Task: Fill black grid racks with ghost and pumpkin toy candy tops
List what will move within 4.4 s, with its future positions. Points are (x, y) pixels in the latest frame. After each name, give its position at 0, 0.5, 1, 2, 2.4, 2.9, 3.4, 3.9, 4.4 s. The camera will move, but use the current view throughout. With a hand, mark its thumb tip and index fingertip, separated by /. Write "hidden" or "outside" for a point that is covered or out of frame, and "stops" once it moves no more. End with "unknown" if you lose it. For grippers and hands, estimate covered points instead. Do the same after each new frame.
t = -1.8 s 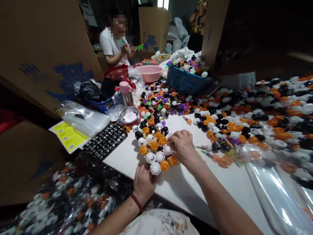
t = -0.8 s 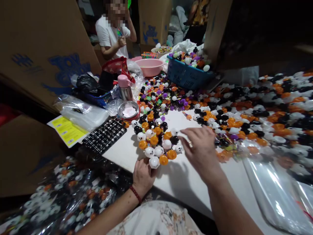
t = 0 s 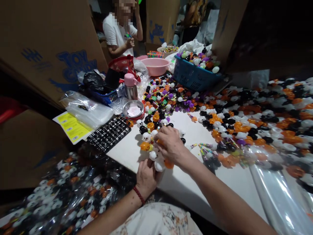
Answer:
black grid rack filled with toy tops: (156, 141) (150, 119) (158, 139) (177, 153) (176, 152) (175, 149) stops
black ghost candy toy: (159, 138) (185, 134) (218, 128) (231, 179) stops
left hand: (161, 167)/(159, 162) (155, 115)/(157, 109) (158, 162)/(158, 158) (166, 170)/(176, 162) (175, 156)/(185, 152) (172, 155)/(182, 152) (170, 153)/(182, 150) stops

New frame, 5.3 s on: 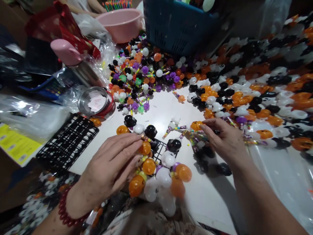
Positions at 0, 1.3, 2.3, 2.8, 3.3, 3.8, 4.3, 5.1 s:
black grid rack filled with toy tops: (152, 157) (143, 167) (148, 165) (148, 151) (151, 160) (151, 158) (152, 161) (143, 162)
orange pumpkin candy toy: (195, 127) (180, 111) stops
black candy toy with purple collar: (174, 146) (174, 146) (174, 146) (174, 146) (172, 145) (172, 146) (176, 135) (181, 120)
left hand: (135, 158)/(147, 144) (125, 163)/(134, 151) (137, 162)/(147, 149) (168, 201)/(186, 194) (145, 175)/(157, 161) (151, 142)/(145, 141) (152, 140)/(147, 139) (151, 142)/(146, 144)
right hand: (203, 125)/(202, 123) (162, 142)/(158, 146) (187, 155)/(183, 152) (182, 149)/(176, 142) (175, 153)/(171, 153) (170, 153)/(170, 153) unknown

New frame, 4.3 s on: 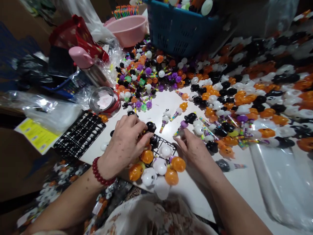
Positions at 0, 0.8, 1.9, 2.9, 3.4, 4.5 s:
black grid rack filled with toy tops: (150, 151) (143, 154) (143, 154) (136, 152) (134, 155) (133, 153)
black candy toy with purple collar: (175, 132) (180, 118) stops
left hand: (151, 133)/(146, 133) (150, 136)/(146, 138) (149, 138)/(146, 142) (119, 137)/(129, 134) (126, 152)/(137, 144) (135, 153)/(147, 139)

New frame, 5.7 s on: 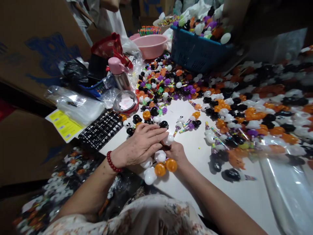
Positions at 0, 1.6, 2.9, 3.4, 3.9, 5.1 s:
black grid rack filled with toy tops: (152, 144) (145, 139) (153, 138) (149, 138) (149, 136) (145, 134)
left hand: (161, 146)/(171, 136) (163, 138)/(164, 140) (163, 135)/(164, 135) (160, 133)/(162, 134) (160, 135)/(160, 132) (156, 137)/(157, 131)

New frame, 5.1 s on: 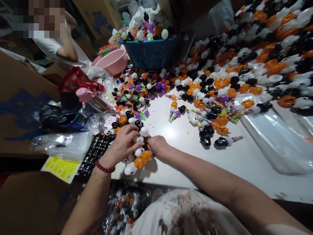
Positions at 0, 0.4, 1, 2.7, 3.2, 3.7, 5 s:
black grid rack filled with toy tops: (134, 144) (140, 145) (140, 145) (136, 149) (136, 147) (132, 150) (136, 145)
orange pumpkin candy toy: (174, 107) (174, 107) (174, 107) (174, 107) (174, 107) (173, 105) (165, 131)
left hand: (142, 143)/(141, 137) (146, 144)/(148, 139) (146, 141)/(151, 145) (147, 143)/(154, 131) (147, 138)/(153, 131) (121, 179)/(124, 172) (125, 168)/(125, 158)
right hand: (148, 145)/(149, 146) (154, 146)/(155, 146) (153, 144)/(153, 145) (157, 139)/(154, 137) (154, 138)/(151, 137) (171, 117)/(171, 116) (157, 142)/(160, 140)

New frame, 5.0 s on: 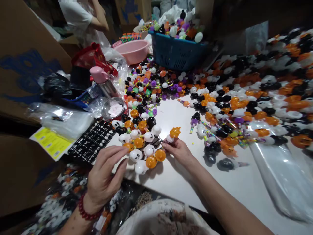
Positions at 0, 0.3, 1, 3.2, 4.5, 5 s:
black grid rack filled with toy tops: (141, 141) (142, 137) (142, 140) (134, 139) (134, 140) (142, 140)
orange pumpkin candy toy: (173, 134) (168, 136) (158, 143) hidden hidden (156, 142)
left hand: (124, 162)/(130, 152) (140, 157)/(156, 146) (146, 149)/(151, 147) (149, 145)/(142, 149) (150, 147)/(144, 151) (146, 152)/(149, 143)
right hand: (162, 144)/(164, 143) (157, 145)/(158, 143) (157, 147)/(156, 150) unknown

